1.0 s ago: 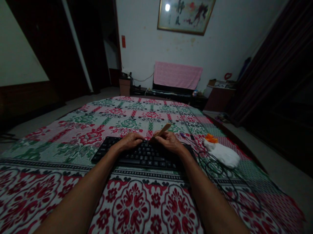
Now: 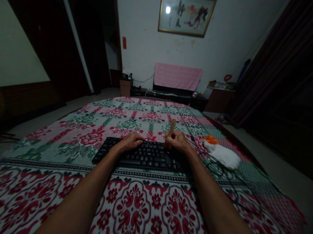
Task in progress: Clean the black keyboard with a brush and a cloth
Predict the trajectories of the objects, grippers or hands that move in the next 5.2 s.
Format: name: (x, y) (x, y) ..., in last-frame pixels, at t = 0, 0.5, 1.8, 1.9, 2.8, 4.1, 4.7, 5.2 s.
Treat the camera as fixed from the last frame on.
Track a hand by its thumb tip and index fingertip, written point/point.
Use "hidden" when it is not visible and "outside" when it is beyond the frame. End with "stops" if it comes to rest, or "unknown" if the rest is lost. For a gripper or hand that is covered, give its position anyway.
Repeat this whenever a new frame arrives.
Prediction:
wooden-handled brush: (170, 133) (161, 138) (168, 142) (173, 142) (169, 140) (170, 141) (168, 144) (156, 150)
left hand: (142, 142)/(146, 143) (137, 140)/(140, 140) (130, 141)/(130, 140) (130, 142)/(130, 139) (125, 141)/(124, 139) stops
right hand: (168, 138)/(165, 137) (157, 143)/(156, 146) (164, 147)/(162, 147) (168, 147)/(167, 146) (163, 144)/(161, 143) (165, 146)/(163, 146) (165, 149)/(163, 150) (151, 155)/(148, 154)

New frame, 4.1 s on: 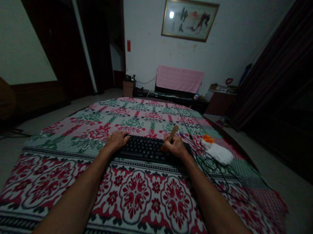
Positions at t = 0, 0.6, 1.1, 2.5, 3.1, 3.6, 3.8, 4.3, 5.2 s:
wooden-handled brush: (170, 137) (168, 140) (157, 144) (158, 146) (156, 148) (161, 144) (162, 146) (170, 146) (170, 136)
left hand: (129, 137)/(128, 135) (129, 136)/(128, 135) (129, 137)/(128, 135) (129, 137)/(127, 135) (129, 137)/(128, 135) (129, 137)/(127, 135) (129, 137)/(127, 136) (129, 137)/(128, 135) (146, 140)/(147, 139)
right hand: (166, 142)/(164, 142) (165, 145)/(163, 145) (153, 148)/(150, 148) (154, 151)/(152, 150) (151, 152)/(149, 151) (156, 149)/(153, 148) (158, 152)/(156, 152) (167, 151)/(164, 150) (166, 137)/(165, 141)

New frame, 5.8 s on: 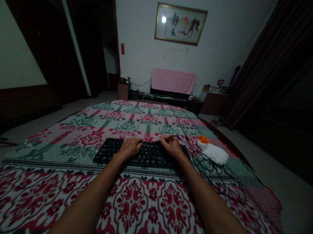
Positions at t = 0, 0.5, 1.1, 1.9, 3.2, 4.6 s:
wooden-handled brush: (166, 138) (167, 137) (169, 136) (176, 137) (180, 137) (169, 139)
right hand: (162, 138)/(161, 142) (164, 137)/(162, 140) (166, 136)/(164, 138) (172, 137)/(173, 143) (176, 136)/(176, 142) (167, 140)/(167, 144)

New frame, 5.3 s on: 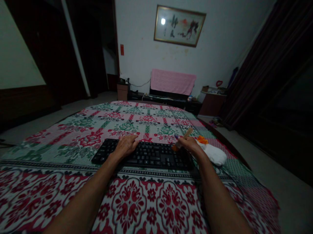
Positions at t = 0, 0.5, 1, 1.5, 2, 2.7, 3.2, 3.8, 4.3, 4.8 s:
black keyboard: (142, 154) (142, 154) (133, 149) stops
wooden-handled brush: (182, 140) (183, 141) (176, 137) (158, 140) (166, 138) (162, 140) (163, 139) (162, 140) (166, 139) (172, 138)
left hand: (137, 141)/(138, 137) (119, 137)/(114, 136) (116, 135)/(112, 134) (140, 145)/(138, 139) stops
right hand: (179, 139)/(180, 144) (179, 141)/(179, 145) (173, 137)/(172, 142) (156, 140)/(154, 143) (162, 137)/(161, 140) (159, 140)/(158, 144) (159, 139)/(157, 141) (159, 141)/(157, 144) (162, 140)/(161, 143) (168, 139)/(169, 143)

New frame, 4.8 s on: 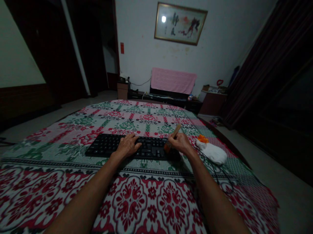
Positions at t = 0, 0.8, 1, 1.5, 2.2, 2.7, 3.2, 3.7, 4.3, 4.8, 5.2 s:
wooden-handled brush: (173, 137) (160, 143) (168, 142) (164, 147) (175, 143) (177, 141) (177, 138) (174, 136) (179, 134) stops
right hand: (169, 138)/(170, 142) (158, 144)/(157, 148) (165, 142)/(167, 147) (162, 150)/(160, 150) (172, 144)/(173, 148) (175, 141)/(176, 145) (174, 136)/(173, 140) (172, 137)/(169, 135) (175, 133)/(174, 133) (180, 132)/(177, 135) (178, 134)/(176, 138)

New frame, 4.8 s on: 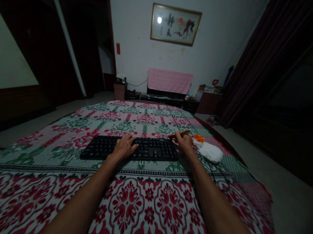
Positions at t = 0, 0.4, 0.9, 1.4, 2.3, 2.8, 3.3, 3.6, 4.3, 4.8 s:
wooden-handled brush: (179, 135) (178, 136) (175, 136) (171, 136) (182, 135) (178, 136) (175, 137) (181, 135) (179, 136) (178, 137)
left hand: (137, 144)/(136, 139) (137, 144)/(136, 139) (137, 144)/(135, 139) (137, 144)/(135, 139) (137, 144)/(135, 139) (136, 144)/(135, 139) (136, 144)/(135, 139) (136, 144)/(135, 139) (140, 157)/(139, 140) (136, 155)/(137, 140)
right hand: (177, 132)/(174, 135) (175, 134)/(174, 138) (172, 134)/(170, 139) (167, 135)/(165, 138) (179, 134)/(177, 138) (176, 134)/(174, 139) (174, 135)/(172, 139) (178, 133)/(176, 137) unknown

